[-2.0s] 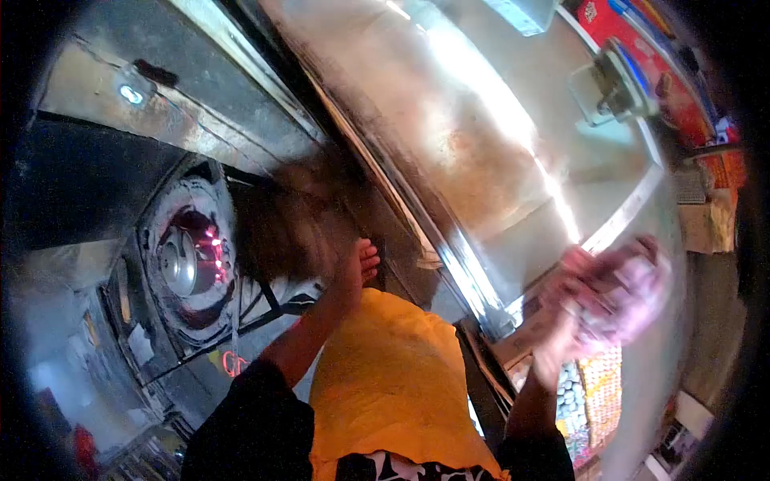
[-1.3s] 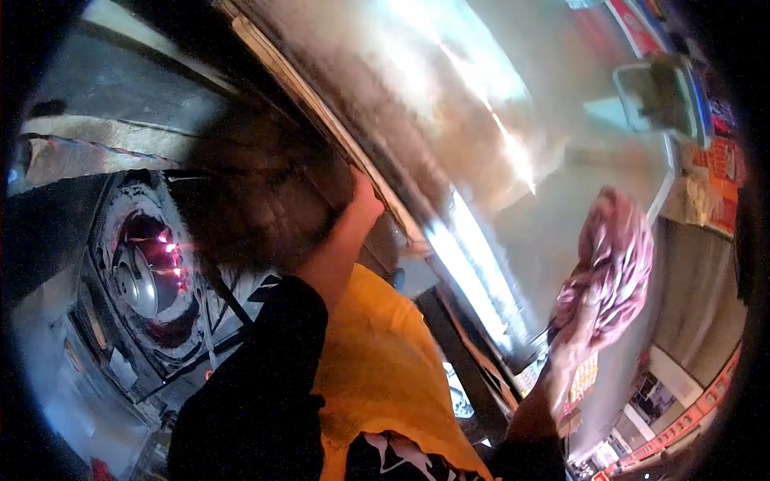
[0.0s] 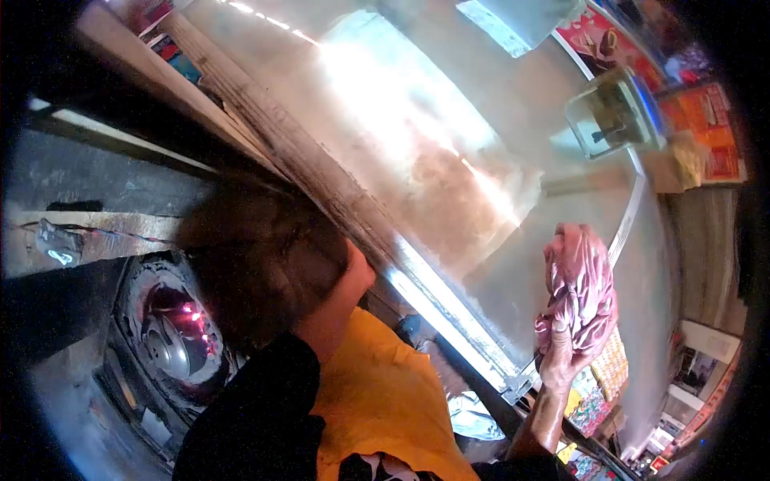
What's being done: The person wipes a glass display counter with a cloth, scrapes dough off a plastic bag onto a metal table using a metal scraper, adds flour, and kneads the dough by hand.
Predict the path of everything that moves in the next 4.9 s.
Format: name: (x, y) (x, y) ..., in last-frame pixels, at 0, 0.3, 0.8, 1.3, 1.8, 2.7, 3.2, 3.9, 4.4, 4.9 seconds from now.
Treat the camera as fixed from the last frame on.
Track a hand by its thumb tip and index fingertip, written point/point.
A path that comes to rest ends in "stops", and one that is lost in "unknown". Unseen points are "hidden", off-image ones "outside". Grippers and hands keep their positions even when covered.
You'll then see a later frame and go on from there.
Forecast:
pink cloth: (580, 286) (562, 286) (430, 253) (468, 241) (541, 244) (480, 270) (523, 243) (557, 230) (556, 235) (444, 329)
left hand: (352, 230)/(369, 225) (353, 225)/(370, 223) (426, 269)/(428, 269) (415, 312)/(416, 308) (345, 390)/(351, 391) (396, 379)/(398, 385) (381, 393)/(382, 394) (363, 406)/(364, 407) (360, 400)/(366, 397) (401, 405)/(401, 403)
right hand: (561, 310)/(601, 286) (549, 314)/(594, 285) (563, 330)/(611, 295) (556, 324)/(592, 295) (561, 330)/(606, 304) (549, 333)/(590, 296) (549, 321)/(592, 295) (552, 329)/(590, 298) (554, 335)/(590, 302) (454, 431)/(436, 398)

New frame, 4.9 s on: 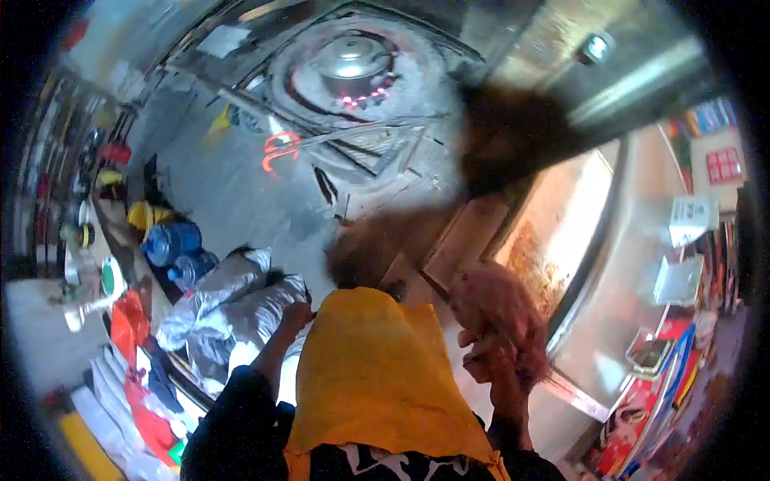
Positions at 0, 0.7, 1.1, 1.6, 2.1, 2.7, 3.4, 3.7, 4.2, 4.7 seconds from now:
pink cloth: (499, 313) (371, 243) (242, 234) (214, 190) (222, 80) (184, 60) (187, 54) stops
left hand: (310, 310)/(309, 310) (245, 299)/(253, 294) (190, 266)/(191, 256) (143, 185)/(153, 179) (131, 195)/(138, 193) (63, 156)/(64, 154) unknown
right hand: (489, 346)/(509, 316) (222, 225)/(224, 229) (148, 257)/(132, 235) (139, 182)/(143, 166) (142, 80)/(149, 80) (92, 86)/(95, 84) (77, 49)/(79, 45) (79, 45)/(81, 41) unknown

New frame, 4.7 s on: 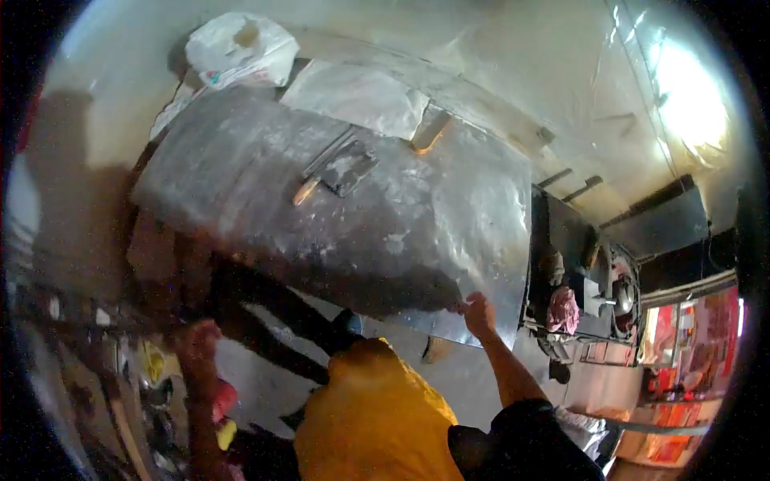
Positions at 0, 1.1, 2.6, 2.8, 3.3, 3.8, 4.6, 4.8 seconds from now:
metal cleaver scraper with wooden handle: (343, 171) (357, 203) (467, 252) (430, 233) (460, 258) (455, 322) (397, 192) (392, 177)
bamboo tongs: (430, 133) (430, 133) (430, 133) (430, 133) (430, 133) (430, 133) (274, 140) (282, 132)
left hand: (209, 334)/(211, 328) (318, 227)/(323, 235) (314, 244)/(315, 243) (316, 238)/(316, 237) (316, 207)/(315, 207) (427, 163)/(434, 149) (284, 185)/(286, 182) (290, 173)/(291, 174)
right hand: (463, 303)/(470, 303) (322, 237)/(354, 232) (460, 298)/(472, 283) (442, 281)/(452, 261) (463, 302)/(474, 288) (477, 335)/(478, 331) (404, 233)/(414, 214) (406, 213)/(415, 199)

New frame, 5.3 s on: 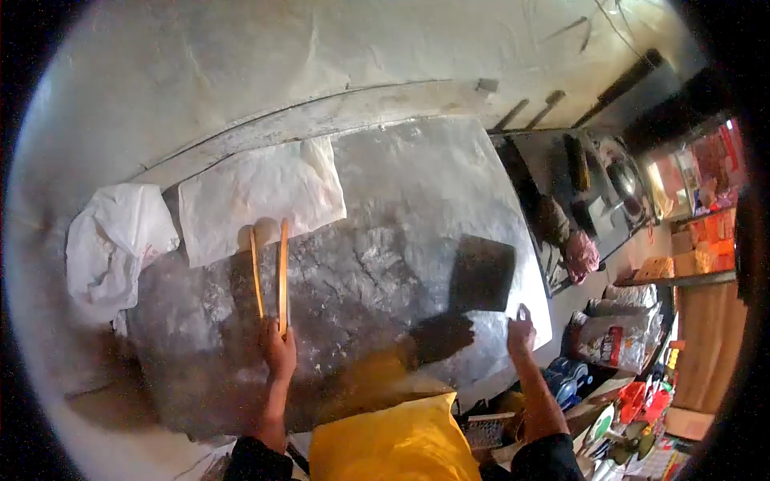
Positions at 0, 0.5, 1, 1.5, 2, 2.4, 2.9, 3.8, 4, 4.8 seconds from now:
metal cleaver scraper with wooden handle: (486, 277) (432, 270) stops
bamboo tongs: (271, 279) (376, 328) (455, 368) (509, 388) (530, 406) (511, 401) (505, 412) (506, 410) (507, 409) (474, 383)
thin metal tongs: (334, 305) (393, 315) (480, 390) (526, 426) outside hidden hidden hidden hidden hidden
white foam box: hidden outside outside outside outside outside outside outside outside (555, 428)
left hand: (288, 329)/(277, 322) (371, 392)/(371, 379) (437, 432)/(440, 424) (498, 440)/(497, 428) (527, 442)/(525, 439) (513, 438)/(507, 441) (512, 445)/(510, 443) (509, 437)/(506, 436) (508, 434)/(505, 434) (474, 411)/(469, 413)
right hand: (510, 319)/(523, 304) (390, 376)/(382, 366) (490, 420)/(482, 417) (523, 452)/(515, 452) outside outside outside outside outside (515, 459)/(511, 456)

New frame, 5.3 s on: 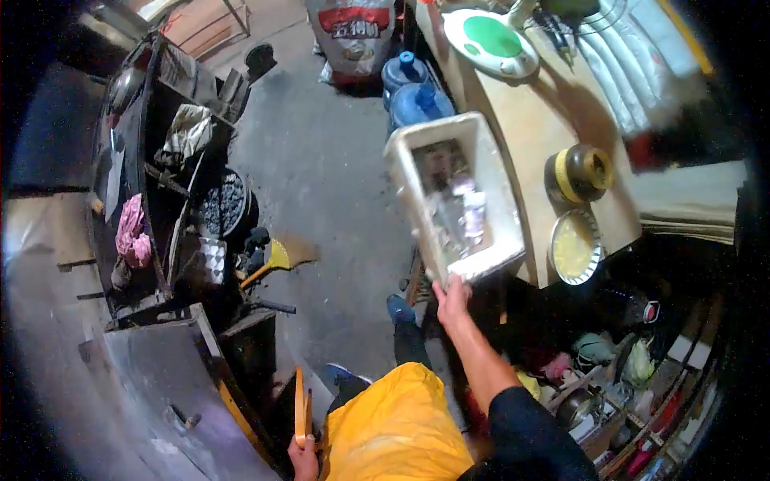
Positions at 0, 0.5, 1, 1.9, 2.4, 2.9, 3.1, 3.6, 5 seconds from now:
metal cleaver scraper with wooden handle: (180, 420) (180, 420) (180, 420) (180, 420) (180, 420) (189, 419) (187, 413) hidden (173, 394)
bamboo tongs: (302, 406) (308, 403) (270, 438) hidden hidden hidden hidden hidden hidden
white foam box: (457, 198) (445, 187) stops
left hand: (310, 438)/(311, 442) (317, 443)/(328, 447) (328, 474)/(326, 471) (348, 453)/(348, 448) outside/(363, 480) outside outside outside outside
right hand: (454, 272)/(452, 271) (401, 333)/(402, 334) (295, 478)/(289, 457) (432, 323)/(437, 307) (284, 423)/(277, 410) (208, 441)/(191, 431) (209, 435)/(201, 427) (168, 445)/(161, 436) (167, 466)/(163, 464)

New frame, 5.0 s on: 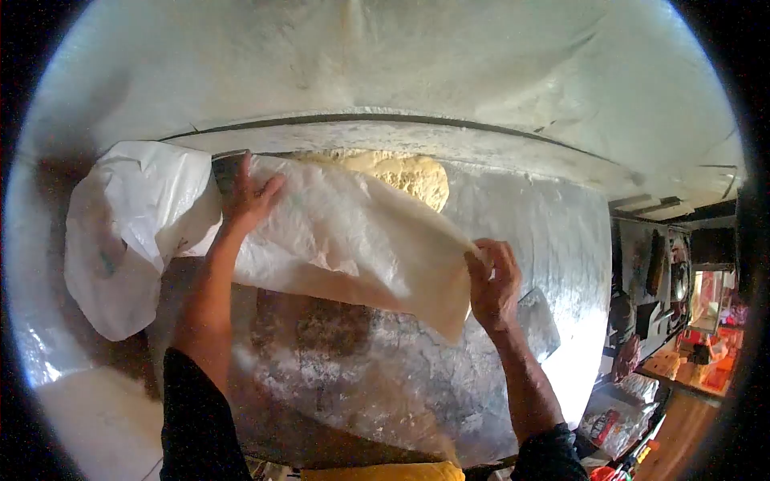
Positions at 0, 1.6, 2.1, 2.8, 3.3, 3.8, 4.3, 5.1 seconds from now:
metal cleaver scraper with wooden handle: (537, 325) (537, 325) (537, 325) (532, 326) (435, 369) (562, 282) (463, 350) (412, 355)
flat white plastic bag: (349, 240) (362, 347) (313, 371) (304, 367) (317, 362) (314, 357) (318, 362) (300, 366)
left hand: (276, 178)/(254, 162) (238, 349)/(232, 332) (210, 352)/(187, 342) (403, 422)/(398, 389) (314, 383)/(280, 355) (306, 380)/(280, 356) (308, 382)/(282, 358) (357, 438)/(357, 415)
right hand: (468, 261)/(474, 248) (486, 357)/(479, 348) (375, 457)/(371, 448) (525, 376)/(535, 360) (458, 427)/(460, 420) (560, 324)/(563, 323) (488, 399)/(495, 381) (454, 386)/(449, 377)

